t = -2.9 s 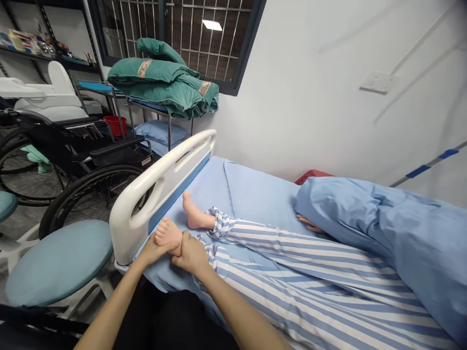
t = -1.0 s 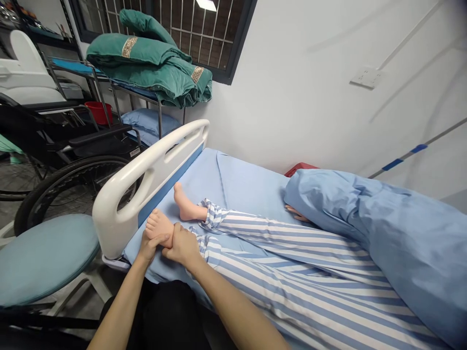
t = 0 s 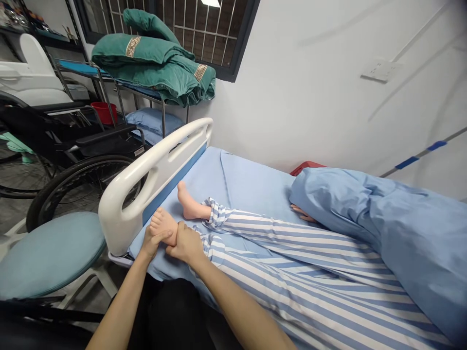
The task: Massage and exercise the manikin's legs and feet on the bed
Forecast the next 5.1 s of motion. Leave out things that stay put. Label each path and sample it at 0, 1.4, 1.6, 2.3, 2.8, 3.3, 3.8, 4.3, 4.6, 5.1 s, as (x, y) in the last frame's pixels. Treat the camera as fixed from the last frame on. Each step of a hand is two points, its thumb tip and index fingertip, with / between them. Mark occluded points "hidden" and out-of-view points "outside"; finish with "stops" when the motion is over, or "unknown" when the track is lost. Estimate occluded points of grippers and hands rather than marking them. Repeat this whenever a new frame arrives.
left hand: (169, 230)/(168, 225) (167, 241)/(156, 253) (176, 244)/(161, 256) (216, 198)/(216, 200) (214, 201)/(213, 204) (222, 201)/(222, 204) (234, 188)/(237, 200) (241, 194)/(240, 206) (249, 196)/(251, 205) (256, 199)/(256, 206)
right hand: (170, 248)/(177, 232) (191, 219)/(188, 204) (212, 202)/(212, 194) (219, 200)/(215, 197) (225, 196)/(228, 206) (225, 196)/(227, 206) (238, 194)/(239, 204) (249, 196)/(250, 207) (254, 195)/(255, 205) (269, 203)/(270, 214)

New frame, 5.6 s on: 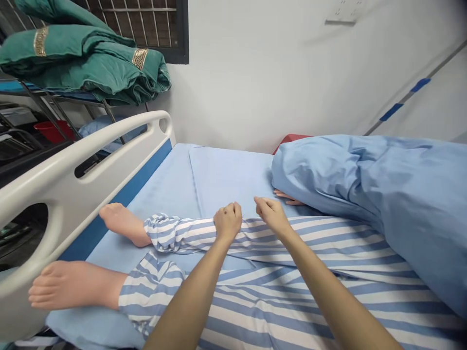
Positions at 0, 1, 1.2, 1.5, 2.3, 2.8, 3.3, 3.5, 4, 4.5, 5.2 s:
left hand: (234, 204)/(235, 213) (279, 207)/(279, 215) (278, 210)/(279, 218) (306, 208)/(306, 219) (325, 208)/(326, 220) (337, 217)/(332, 225) (178, 205)/(175, 217) (172, 214)/(173, 221) (172, 217)/(174, 221) (170, 205)/(175, 214) (177, 203)/(182, 212)
right hand: (252, 200)/(258, 215) (286, 201)/(292, 215) (304, 205)/(311, 218) (318, 202)/(318, 214) (339, 203)/(341, 218) (344, 204)/(344, 218) (337, 206)/(339, 219) (335, 208)/(336, 217) (166, 211)/(174, 223) (172, 203)/(175, 216) (180, 201)/(182, 213)

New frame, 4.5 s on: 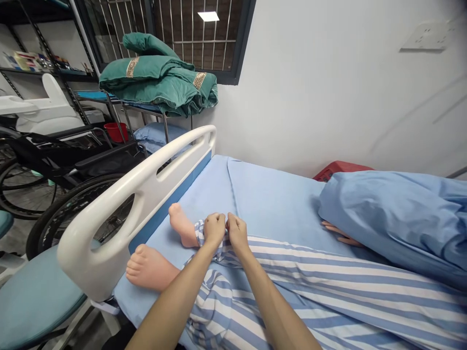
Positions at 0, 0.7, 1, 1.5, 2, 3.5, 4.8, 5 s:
left hand: (222, 214)/(225, 223) (229, 214)/(232, 223) (228, 216)/(230, 224) (237, 216)/(238, 226) (240, 221)/(241, 231) (275, 224)/(275, 234) (317, 230)/(313, 240) (321, 236)/(314, 242)
right hand: (229, 213)/(228, 226) (235, 213)/(235, 224) (236, 212)/(236, 225) (245, 218)/(246, 232) (250, 222)/(255, 237) (288, 220)/(291, 236) (330, 229)/(323, 242) (334, 227)/(331, 242)

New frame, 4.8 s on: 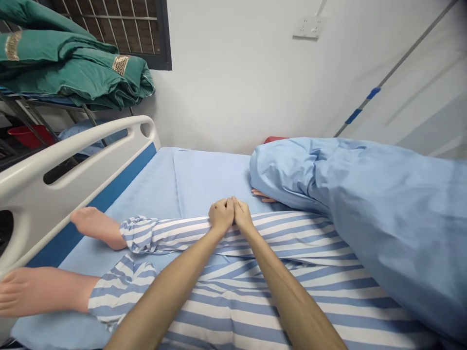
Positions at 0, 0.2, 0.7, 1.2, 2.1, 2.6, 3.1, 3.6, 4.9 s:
left hand: (228, 201)/(230, 209) (232, 204)/(233, 211) (238, 203)/(239, 212) (249, 208)/(247, 213) (285, 197)/(289, 206) (289, 206)/(287, 212) (163, 201)/(165, 214) (148, 214)/(151, 219) (158, 205)/(164, 214)
right hand: (233, 197)/(232, 209) (237, 195)/(238, 208) (251, 201)/(251, 214) (259, 199)/(262, 212) (292, 194)/(286, 207) (307, 199)/(299, 210) (300, 201)/(296, 210) unknown

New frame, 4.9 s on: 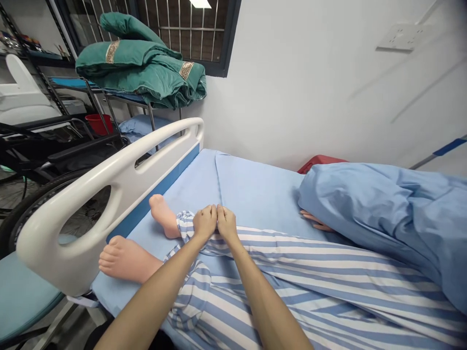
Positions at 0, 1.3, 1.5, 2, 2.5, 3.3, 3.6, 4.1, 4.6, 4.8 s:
left hand: (214, 205)/(216, 215) (234, 209)/(235, 219) (238, 208)/(240, 219) (246, 211)/(247, 221) (257, 209)/(259, 220) (276, 212)/(277, 225) (282, 220)/(281, 229) (292, 218)/(290, 230) (300, 223)/(297, 233) (306, 223)/(304, 234)
right hand: (220, 206)/(218, 218) (241, 207)/(241, 221) (247, 210)/(245, 222) (255, 207)/(255, 221) (267, 212)/(263, 224) (292, 213)/(290, 228) (295, 213)/(295, 228) (309, 219)/(304, 233) (325, 221)/(325, 236) (328, 224)/(326, 239)

